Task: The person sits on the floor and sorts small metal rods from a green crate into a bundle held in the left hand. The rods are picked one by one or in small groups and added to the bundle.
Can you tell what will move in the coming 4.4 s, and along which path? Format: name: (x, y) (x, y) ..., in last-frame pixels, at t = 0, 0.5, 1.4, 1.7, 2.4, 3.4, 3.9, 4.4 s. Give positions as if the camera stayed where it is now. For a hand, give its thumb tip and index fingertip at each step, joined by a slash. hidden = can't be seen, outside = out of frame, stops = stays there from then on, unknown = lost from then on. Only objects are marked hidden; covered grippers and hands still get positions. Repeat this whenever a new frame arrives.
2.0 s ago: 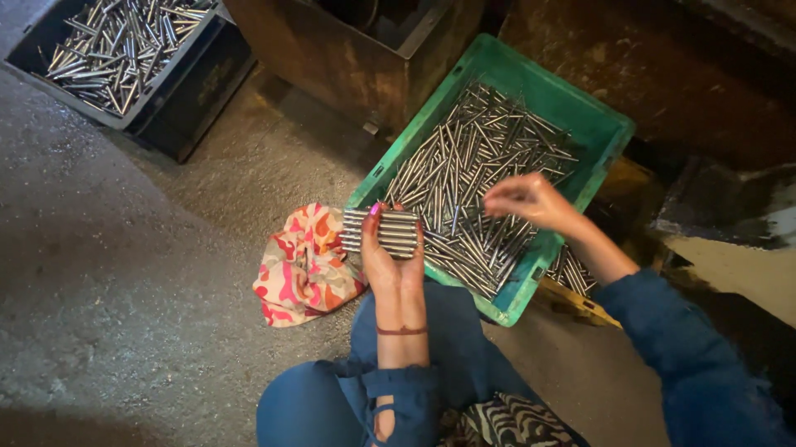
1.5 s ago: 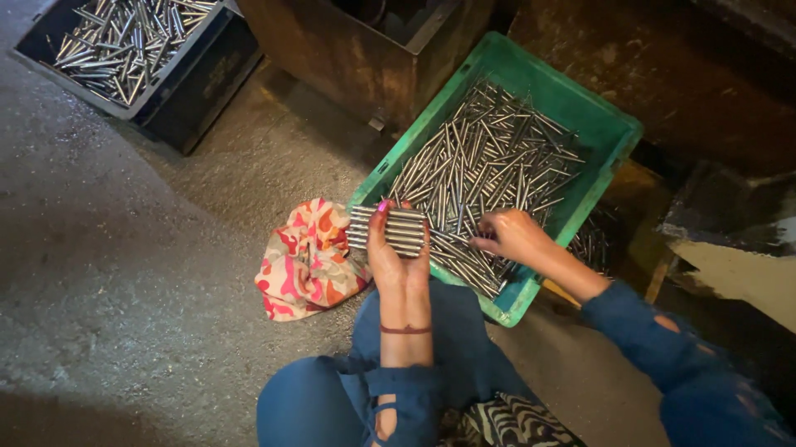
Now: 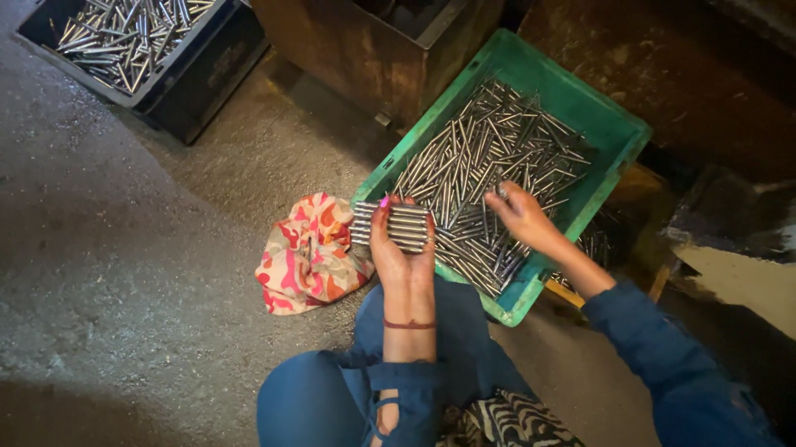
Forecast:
small bunch of metal rods: (500, 195) (507, 199) (508, 235) (504, 225) (497, 223) (495, 194) (481, 213) (495, 162)
right hand: (487, 196)/(495, 206) (507, 185)/(490, 181) (505, 250)/(495, 248) (502, 235)/(486, 230) (482, 194)/(488, 207) (498, 176)/(481, 171) (479, 191)/(469, 194) (487, 168)/(488, 161)

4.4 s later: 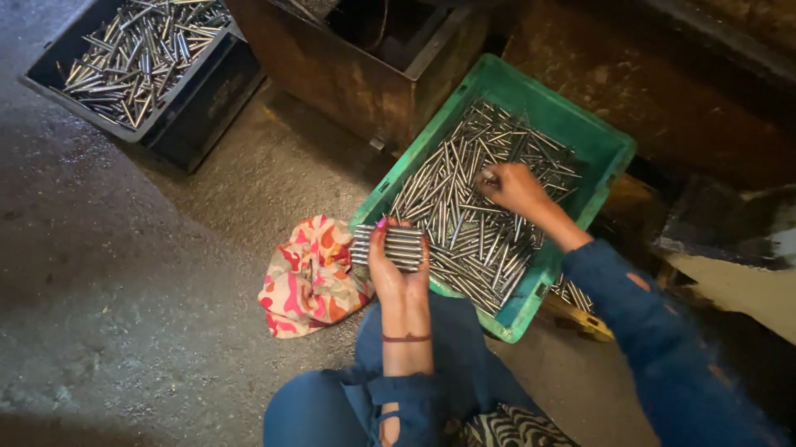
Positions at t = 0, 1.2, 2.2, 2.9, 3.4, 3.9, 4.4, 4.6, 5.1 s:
large bundle of metal rods: (388, 247) (390, 249) (387, 252) (387, 251) (388, 250) (390, 250) (397, 241) (404, 231) (394, 227)
small bunch of metal rods: (490, 181) (498, 210) (451, 223) (496, 191) (488, 231) (434, 216) (442, 173) (416, 193) (392, 209)
left hand: (378, 224)/(383, 223) (381, 225)/(387, 226) (377, 227)/(383, 227) (376, 229)/(383, 228) (378, 228)/(384, 227) (379, 228)/(385, 226) (396, 219)/(396, 216) (379, 211)/(398, 195) (377, 205)/(395, 193)
right hand: (483, 187)/(484, 181) (489, 184)/(484, 192) (464, 226)/(449, 221) (479, 187)/(484, 187) (481, 239)/(486, 246) (427, 230)/(447, 237) (431, 193)/(441, 200) (421, 216)/(424, 215) (410, 230)/(401, 199)

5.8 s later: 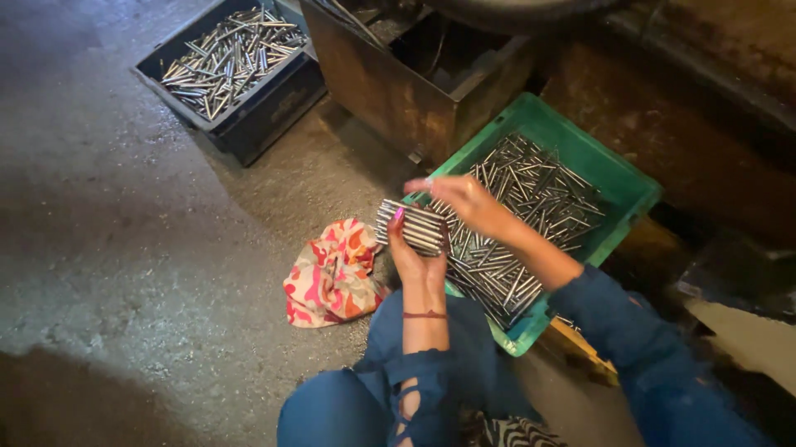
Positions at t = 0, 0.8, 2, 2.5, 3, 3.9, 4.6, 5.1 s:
large bundle of metal rods: (410, 227) (404, 236) (293, 265) (353, 265) (452, 299) (441, 287) (450, 281) (446, 278)
left hand: (396, 216)/(406, 208) (391, 222)/(402, 216) (255, 262)/(284, 229) (319, 255)/(348, 233) (440, 286)/(456, 281) (425, 274)/(439, 267) (436, 268)/(448, 262) (432, 268)/(442, 261)
right hand: (433, 194)/(410, 196) (464, 162)/(432, 169) (310, 362)/(295, 342) (326, 294)/(317, 275) (522, 252)/(521, 242) (464, 276)/(463, 269) (498, 246)/(504, 256) (515, 234)/(503, 238)

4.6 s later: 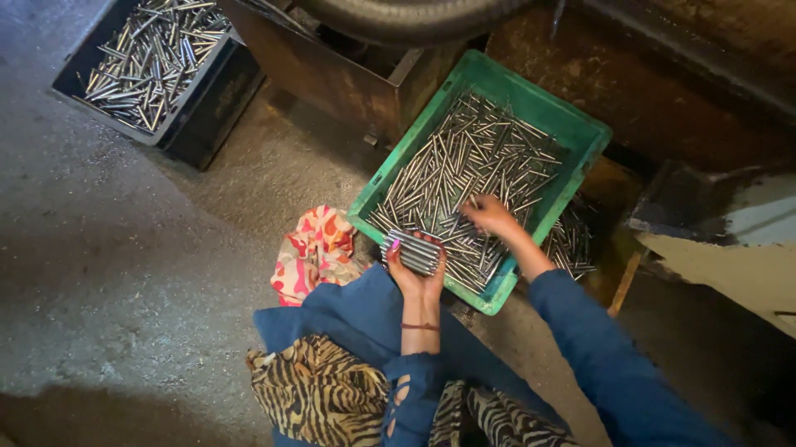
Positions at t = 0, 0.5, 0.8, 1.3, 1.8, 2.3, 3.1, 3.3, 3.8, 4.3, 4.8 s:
small bunch of metal rods: (473, 204) (469, 200) (460, 200) (449, 218) (496, 176) (497, 205) (469, 210) (458, 205) (467, 176) (447, 196) (444, 189)
right hand: (458, 205)/(466, 213) (473, 189)/(463, 196) (448, 211)/(456, 200) (459, 230)/(457, 219) (490, 167)/(487, 172) (485, 194)/(482, 202) (453, 211)/(478, 210) (451, 209)/(472, 209) (449, 182)/(463, 190) (435, 200)/(455, 193) (438, 199)/(450, 198)

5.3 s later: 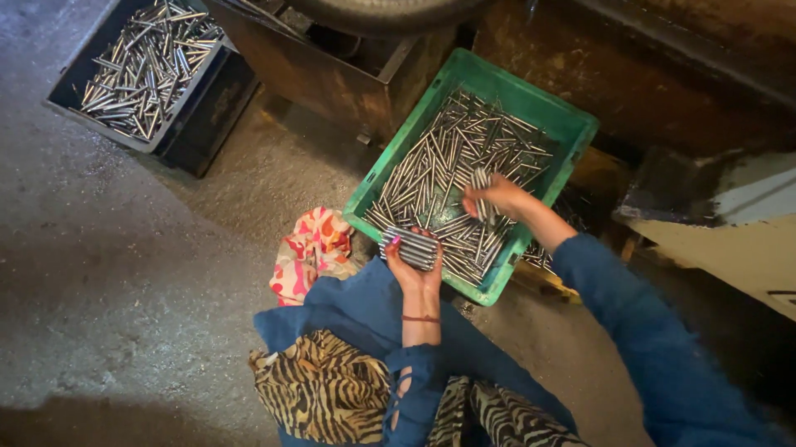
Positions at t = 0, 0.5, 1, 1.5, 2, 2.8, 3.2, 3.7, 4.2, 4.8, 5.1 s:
small bunch of metal rods: (483, 196) (479, 238) (457, 200) (453, 222) (482, 196) (466, 232) (460, 229) (463, 206) (475, 186) (447, 218) (465, 193)
right hand: (465, 192)/(468, 203) (475, 253)/(487, 249) (446, 213)/(464, 198) (463, 229)/(470, 218) (462, 188)/(467, 192) (471, 246)/(464, 228) (466, 238)/(465, 226) (458, 217)/(469, 209) (455, 186)/(461, 189) (460, 216)/(447, 218) (457, 204)/(457, 189)

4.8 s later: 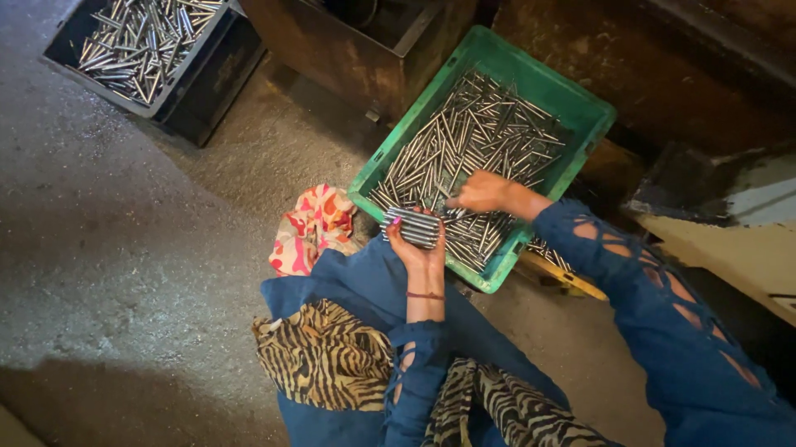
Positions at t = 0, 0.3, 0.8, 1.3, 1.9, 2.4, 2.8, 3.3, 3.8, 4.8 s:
large bundle of metal rods: (412, 227) (410, 228) (412, 229) (412, 229) (422, 227) (425, 226) (431, 228) (444, 232) (444, 228) (440, 222)
small bunch of metal rods: (453, 201) (473, 175) (486, 190) (486, 216) (441, 199) (429, 194) (427, 209) (436, 213) hidden hidden
left hand: (396, 219)/(410, 212) (395, 219)/(407, 212) (397, 219)/(410, 211) (398, 219)/(408, 213) (415, 214)/(426, 208) (407, 212)/(424, 202) (402, 211)/(431, 200) (413, 207)/(444, 195) (413, 209)/(438, 193) (423, 213)/(442, 197)
right hand: (466, 199)/(453, 201) (464, 186)/(465, 171) (466, 187)/(475, 195) (481, 235)/(492, 229) (446, 221)/(447, 220) (434, 208)/(430, 178) (443, 207)/(440, 202) (457, 223)/(451, 221) (448, 219)/(438, 218) (585, 84)/(467, 99)

